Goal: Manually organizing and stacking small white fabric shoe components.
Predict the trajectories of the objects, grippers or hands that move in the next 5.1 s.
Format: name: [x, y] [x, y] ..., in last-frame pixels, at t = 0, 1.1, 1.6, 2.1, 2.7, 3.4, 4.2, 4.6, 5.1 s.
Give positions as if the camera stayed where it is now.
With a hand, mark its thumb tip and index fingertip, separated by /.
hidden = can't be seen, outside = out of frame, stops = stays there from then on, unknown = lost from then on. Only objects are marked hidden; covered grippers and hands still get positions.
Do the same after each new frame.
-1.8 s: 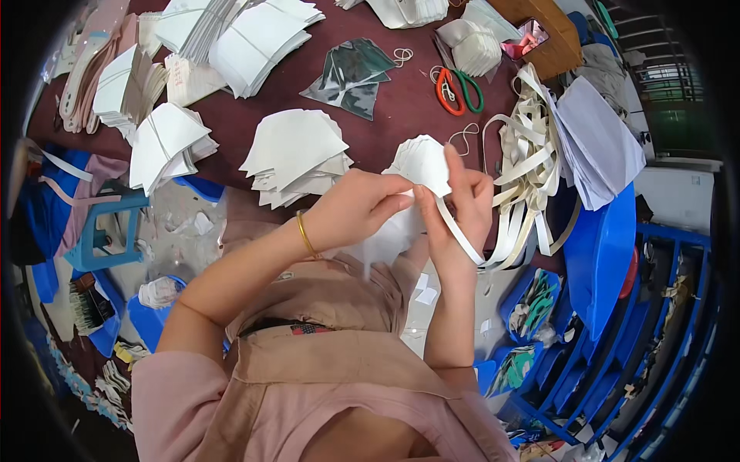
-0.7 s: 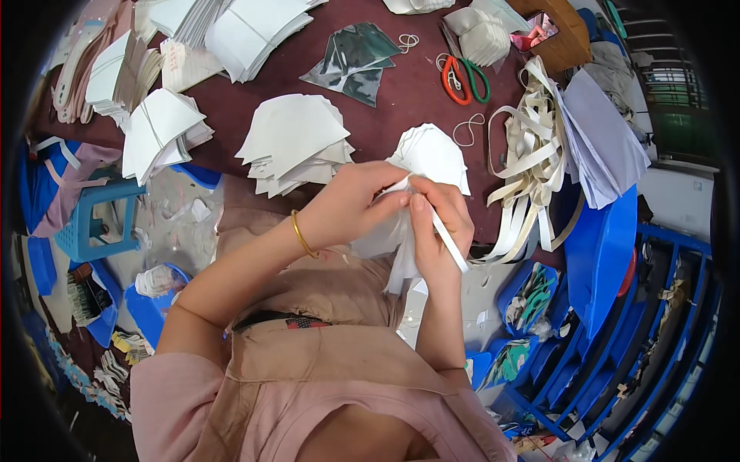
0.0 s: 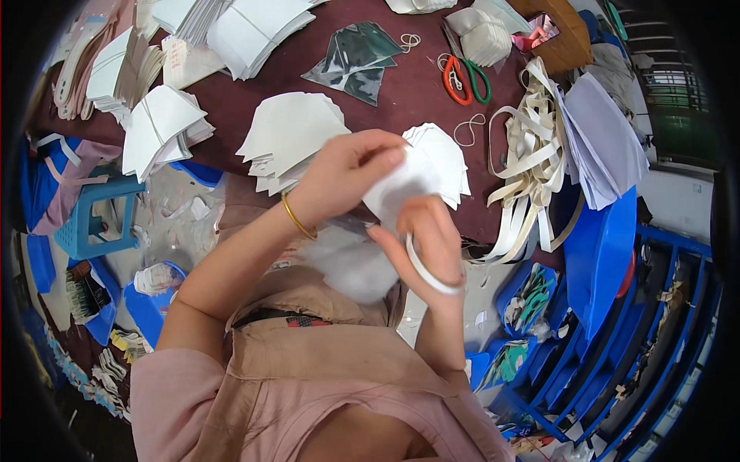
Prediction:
bunch of translucent peeled films: [353, 261] [394, 240] [404, 245] [405, 245] [404, 244] [395, 241] [392, 240] [377, 235] [371, 234]
short white strap: [425, 273] [467, 259] [474, 257] [473, 254] [477, 248] [477, 247] [467, 235] [457, 225] [451, 231]
white fabric piece with glossy face: [400, 185] [420, 184] [423, 171] [425, 165] [425, 168] [421, 177] [407, 169] [396, 194] [392, 191]
left hand: [397, 157]/[399, 154] [409, 195]/[420, 177] [410, 190]/[427, 174] [410, 189]/[431, 172] [415, 194]/[429, 172] [412, 185]/[419, 171] [392, 197]/[402, 186] [389, 196]/[394, 186] [383, 193]/[389, 188]
right hand: [389, 225]/[405, 229] [433, 197]/[455, 214] [434, 190]/[462, 206] [431, 188]/[463, 202] [434, 187]/[465, 200] [433, 186]/[465, 201] [414, 192]/[448, 195] [404, 189]/[435, 192] [401, 194]/[430, 198]

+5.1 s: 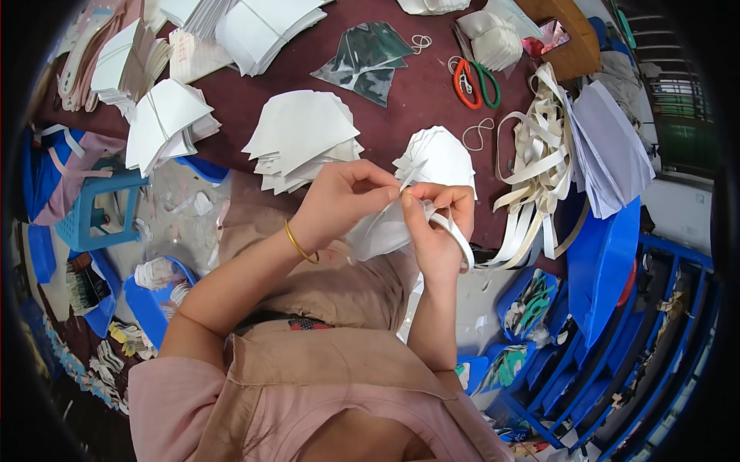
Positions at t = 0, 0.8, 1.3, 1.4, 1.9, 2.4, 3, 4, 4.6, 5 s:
bunch of translucent peeled films: [377, 237] [463, 251] [420, 247] [416, 247] [457, 241] [457, 241] [404, 257] [397, 243] [406, 249] [402, 253]
short white strap: [457, 236] [563, 292] [461, 249] [449, 250] [427, 251] [428, 251] [437, 274] [446, 244] [460, 237] [447, 247]
white fabric piece with glossy face: [399, 194] [233, 73] hidden hidden hidden hidden hidden hidden hidden hidden
white fabric piece with glossy face: [371, 49] [371, 49] [371, 49] [371, 49] [371, 49] [371, 49] [377, 58] [405, 134] [403, 198] [399, 191]
left hand: [390, 195]/[396, 190] [215, 103]/[213, 89] [138, 447]/outside [132, 443]/outside unknown
right hand: [408, 197]/[437, 201] [556, 241]/[564, 256] [434, 201]/[450, 217] [419, 204]/[436, 217] [391, 208]/[410, 219] [390, 210]/[409, 220] [402, 229]/[419, 243] [404, 201]/[418, 193] [434, 181]/[450, 161] [421, 199]/[428, 193]

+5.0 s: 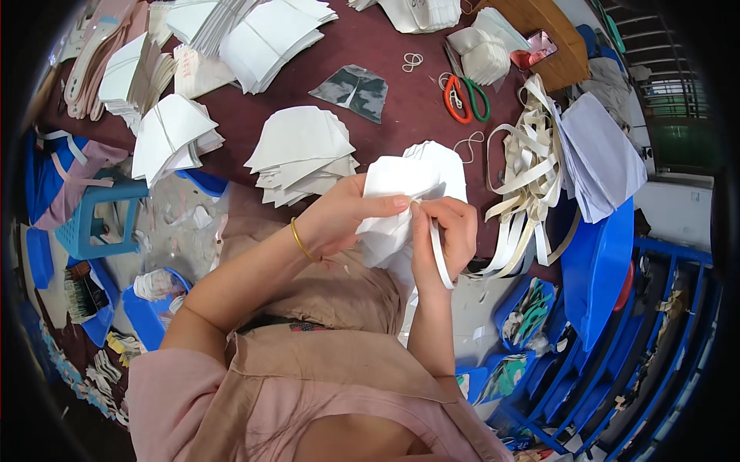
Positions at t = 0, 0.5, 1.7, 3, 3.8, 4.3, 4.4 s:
bunch of translucent peeled films: [397, 261] [388, 248] [408, 250] [389, 261] [375, 252] [381, 287] [388, 288]
short white strap: [439, 254] [431, 268] [457, 253] [476, 288] [453, 276] [473, 326] [448, 281]
white fabric piece with glossy face: [393, 202] [393, 192] [417, 213] [455, 165] [445, 170] stops
white fabric piece with glossy face and size marking: [351, 92] [351, 92] [351, 92] [351, 92] [423, 224] [406, 204] [437, 232]
left hand: [405, 191]/[416, 190] [401, 183]/[408, 182] [420, 211]/[431, 200] [450, 140]/[452, 139] [425, 209]/[424, 202] [401, 200]/[413, 207] [411, 215]/[427, 228]
right hand: [415, 210]/[420, 203] [412, 221]/[422, 223] [430, 207]/[433, 189] [439, 257]/[453, 271] [413, 243]/[433, 248] [410, 316]/[431, 316] [405, 259]/[416, 267]

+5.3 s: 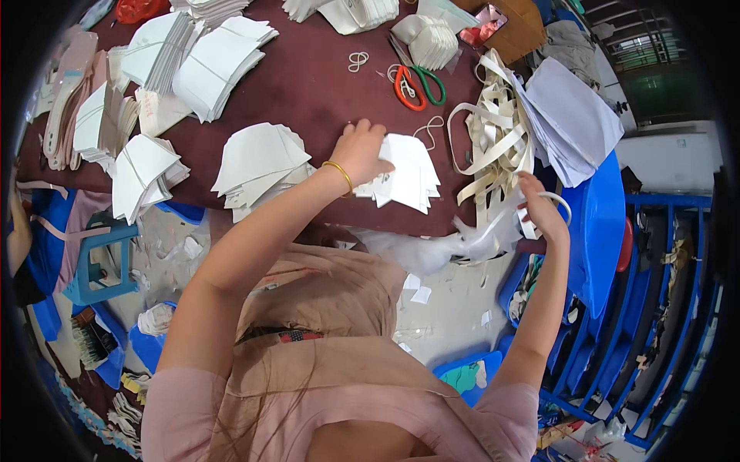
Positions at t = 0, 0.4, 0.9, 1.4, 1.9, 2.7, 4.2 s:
smaller stack of white fabric pieces: [402, 173] [402, 173] [409, 191] [399, 179] [389, 165] [388, 160] [383, 163]
bunch of translucent peeled films: [468, 239] [494, 225] stops
short white strap: [557, 201] [520, 175] hidden hidden hidden hidden hidden
left hand: [387, 166]/[381, 132] [391, 178]/[380, 147] [391, 186]/[393, 161] [387, 191]/[377, 132] [379, 187]/[372, 147] [386, 179]/[370, 124] [383, 186]/[373, 141]
right hand: [524, 180]/[518, 184] [502, 173]/[523, 187] [409, 196]/[435, 165] [388, 195]/[428, 150] [383, 187]/[423, 148] [378, 186]/[424, 140] [418, 177]/[423, 175]

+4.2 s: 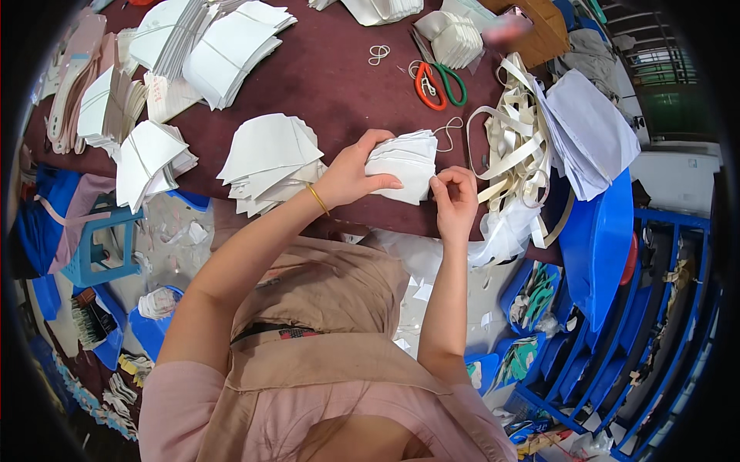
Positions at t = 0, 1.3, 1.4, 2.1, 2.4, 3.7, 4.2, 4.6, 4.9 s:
smaller stack of white fabric pieces: [402, 165] [410, 172] [412, 174] [406, 168] [404, 163] [409, 163] [406, 189] stops
left hand: [399, 186]/[391, 139] [390, 182]/[394, 143] [392, 181]/[400, 142] [395, 176]/[398, 144] [389, 167]/[392, 142] [401, 178]/[393, 140] [396, 208]/[398, 146] [389, 215]/[394, 159] [394, 212]/[390, 165]
right hand: [434, 179]/[439, 177] [433, 181]/[431, 167] [435, 172]/[434, 158] [424, 161]/[421, 158] [422, 153]/[420, 149] [414, 170]/[445, 154] [396, 208]/[446, 163] [411, 211]/[463, 168] [406, 207]/[455, 167]

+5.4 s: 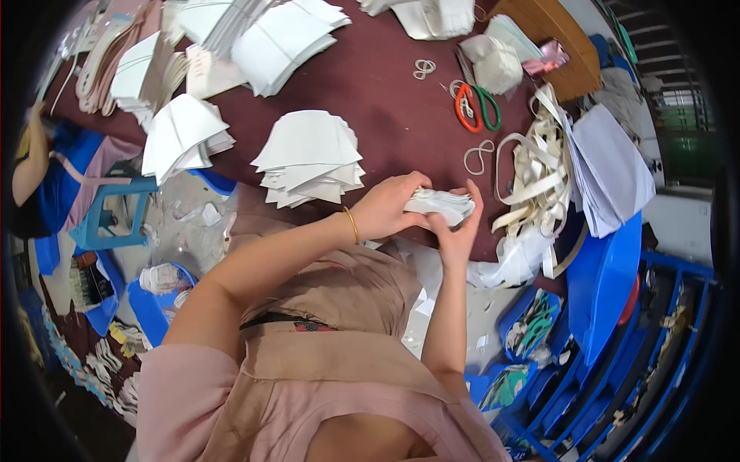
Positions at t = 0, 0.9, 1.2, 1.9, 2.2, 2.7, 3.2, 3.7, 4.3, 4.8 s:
smaller stack of white fabric pieces: [441, 206] [389, 118] stops
larger stack of white fabric pieces: [308, 156] [304, 156] [307, 148] [404, 199] [396, 179] [401, 184] [390, 186] [394, 191] [392, 186] [379, 188]
plain white fabric piece: hidden hidden hidden hidden hidden hidden [392, 198] [395, 206] [412, 194] [438, 177]
left hand: [427, 221]/[426, 186] [312, 152]/[295, 139] [310, 151]/[298, 127] [389, 210]/[390, 149] [385, 206]/[383, 151] [389, 198]/[388, 158] [394, 175]/[386, 165] [384, 167]/[388, 171] [379, 169]/[385, 172] [366, 140]/[395, 162]
right hand: [427, 215]/[471, 181] [329, 181]/[334, 143] [325, 182]/[333, 139] [394, 211]/[447, 171] [394, 210]/[447, 166] [399, 203]/[448, 161] [418, 205]/[423, 193] [419, 215]/[428, 217] [451, 206]/[453, 197] [473, 203]/[476, 188]

